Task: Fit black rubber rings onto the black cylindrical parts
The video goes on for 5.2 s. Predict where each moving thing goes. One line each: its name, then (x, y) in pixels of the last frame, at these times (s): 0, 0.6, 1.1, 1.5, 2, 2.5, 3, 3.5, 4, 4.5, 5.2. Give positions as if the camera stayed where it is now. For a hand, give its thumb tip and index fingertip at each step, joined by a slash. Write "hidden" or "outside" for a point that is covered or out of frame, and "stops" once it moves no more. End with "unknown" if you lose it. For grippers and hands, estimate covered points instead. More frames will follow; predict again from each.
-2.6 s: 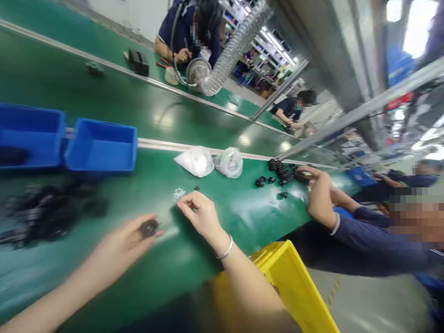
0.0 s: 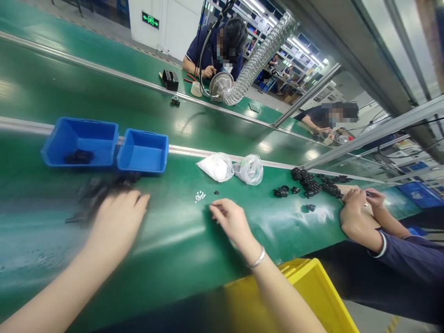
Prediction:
black cylindrical part: hidden (169, 216) (169, 218) (161, 221) (163, 225) (172, 226) (174, 227) (176, 226) (176, 225) (175, 225) (175, 222)
left hand: (145, 207)/(149, 198) (174, 221)/(178, 207) (175, 219)/(178, 208) (168, 207)/(174, 212) (177, 228)/(175, 216) (173, 233)/(180, 220) (170, 234)/(180, 218) (180, 232)/(183, 221) (182, 232)/(182, 221) (177, 232)/(182, 224) (171, 230)/(179, 217)
right hand: (216, 206)/(215, 205) (199, 203)/(199, 206) (202, 206)/(202, 210) (203, 207)/(202, 211) (192, 213)/(192, 218) (179, 225)/(176, 227) (178, 231)/(171, 228) (210, 205)/(207, 206) (219, 195)/(219, 199) (179, 223)/(175, 225) (181, 236)/(169, 219)

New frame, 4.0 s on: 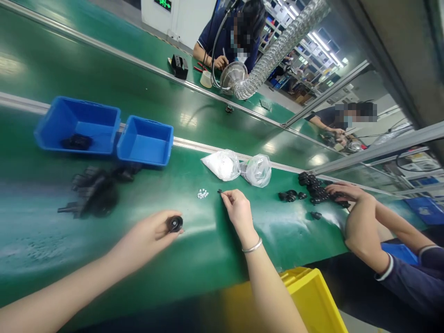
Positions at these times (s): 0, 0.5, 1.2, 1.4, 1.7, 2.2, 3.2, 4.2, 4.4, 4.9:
black cylindrical part: (175, 223) (172, 223) (171, 219) (171, 219) (171, 218) (169, 218) (168, 219) (172, 223) (176, 228) (229, 207)
left hand: (181, 232)/(182, 219) (176, 232)/(182, 223) (170, 229)/(179, 215) (170, 228)/(178, 214) (167, 228)/(178, 213) (169, 227)/(178, 214) (168, 227)/(178, 214) (177, 223)/(184, 217) (176, 224)/(182, 217) (151, 193)/(149, 180)
right hand: (223, 194)/(222, 199) (179, 222)/(174, 224) (180, 235)/(169, 217) (180, 233)/(169, 219) (179, 233)/(166, 220) (178, 236)/(167, 219) (178, 235)/(166, 217) (189, 226)/(183, 206) (181, 236)/(173, 214) (227, 211)/(230, 204)

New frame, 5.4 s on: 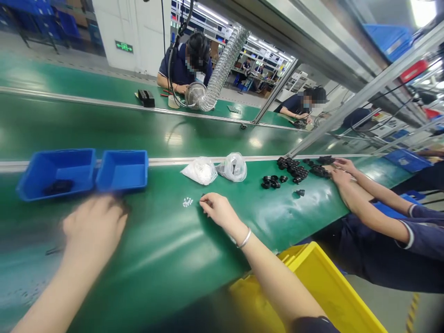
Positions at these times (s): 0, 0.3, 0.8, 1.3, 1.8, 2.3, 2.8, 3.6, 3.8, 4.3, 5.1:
black cylindrical part: hidden (146, 218) (144, 225) (148, 234) (152, 231) (157, 233) (160, 234) (162, 234) (159, 233) (158, 234) (155, 234)
left hand: (128, 215)/(127, 217) (146, 226)/(142, 229) (154, 231)/(156, 214) (161, 242)/(165, 222) (159, 225)/(168, 221) (162, 244)/(170, 224) (163, 245)/(172, 226) (168, 240)/(174, 226) (167, 237)/(172, 225) (165, 240)/(171, 226) (160, 233)/(169, 225)
right hand: (204, 202)/(203, 204) (195, 199)/(195, 202) (193, 199)/(193, 203) (194, 199)/(194, 203) (178, 212)/(178, 218) (166, 238)/(158, 236) (165, 241)/(156, 242) (206, 197)/(207, 200) (193, 206)/(193, 210) (169, 235)/(161, 235) (177, 232)/(162, 219)

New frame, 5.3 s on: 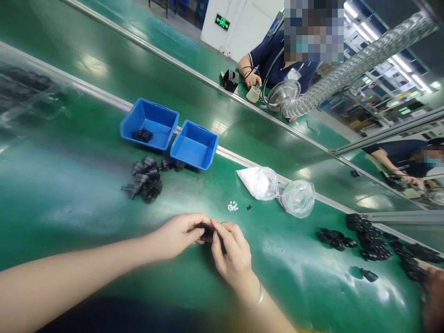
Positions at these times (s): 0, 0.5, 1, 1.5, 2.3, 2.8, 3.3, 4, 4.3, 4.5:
black cylindrical part: (206, 232) (204, 234) (199, 235) (239, 223) (339, 257) stops
left hand: (209, 233)/(217, 231) (208, 242)/(218, 225) (210, 239)/(216, 230) (204, 217)/(207, 198) (184, 181)/(185, 166) (186, 185)/(185, 180) (190, 182)/(189, 174) (200, 173)/(194, 173) (197, 175)/(196, 170) (191, 177)/(201, 168)
right hand: (217, 239)/(213, 220) (204, 243)/(205, 225) (203, 245)/(204, 227) (248, 238)/(253, 225) (242, 207)/(238, 208) (240, 207)/(239, 211) (240, 209)/(238, 212) (242, 212)/(239, 214) stops

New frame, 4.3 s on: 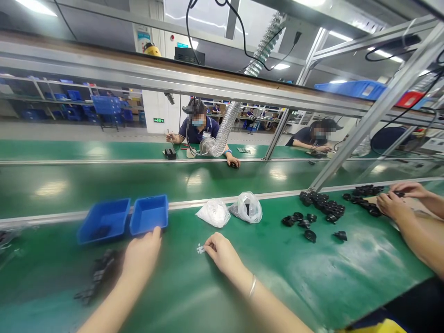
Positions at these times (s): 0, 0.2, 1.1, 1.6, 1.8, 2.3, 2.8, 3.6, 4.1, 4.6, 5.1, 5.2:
black cylindrical part: hidden hidden hidden (163, 259) (172, 275) (168, 277) (177, 278) (179, 281) stops
left hand: (155, 239)/(156, 235) (152, 244)/(160, 230) (153, 241)/(156, 226) (169, 253)/(175, 245) (177, 255)/(185, 260) (182, 270)/(184, 273) (183, 290)/(188, 270) (176, 293)/(188, 271) (184, 282)/(190, 267) (188, 289)/(191, 273) stops
right hand: (208, 247)/(207, 250) (207, 247)/(207, 251) (205, 246)/(205, 251) (204, 244)/(207, 250) (204, 239)/(208, 247) (192, 252)/(197, 263) (183, 277)/(179, 280) (181, 289)/(173, 285) (216, 243)/(217, 246) (216, 243)/(216, 247) (181, 282)/(179, 283) (182, 282)/(179, 285)

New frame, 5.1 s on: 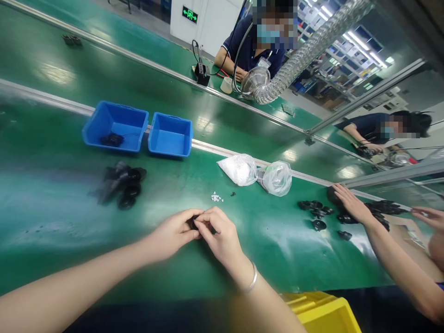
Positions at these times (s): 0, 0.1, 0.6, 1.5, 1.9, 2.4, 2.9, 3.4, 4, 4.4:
left hand: (204, 233)/(207, 217) (203, 233)/(207, 217) (201, 232)/(206, 216) (203, 233)/(207, 216) (204, 233)/(207, 216) (203, 229)/(206, 213) (204, 237)/(209, 220) (212, 249)/(219, 239) (212, 248)/(216, 236) (211, 245)/(213, 225)
right hand: (199, 223)/(196, 224) (199, 223)/(196, 224) (200, 222)/(196, 223) (200, 222)/(196, 223) (201, 222)/(195, 222) (202, 230)/(192, 218) (198, 229)/(192, 227) (199, 238)/(200, 241) (198, 233)/(197, 235) (206, 225)/(201, 227)

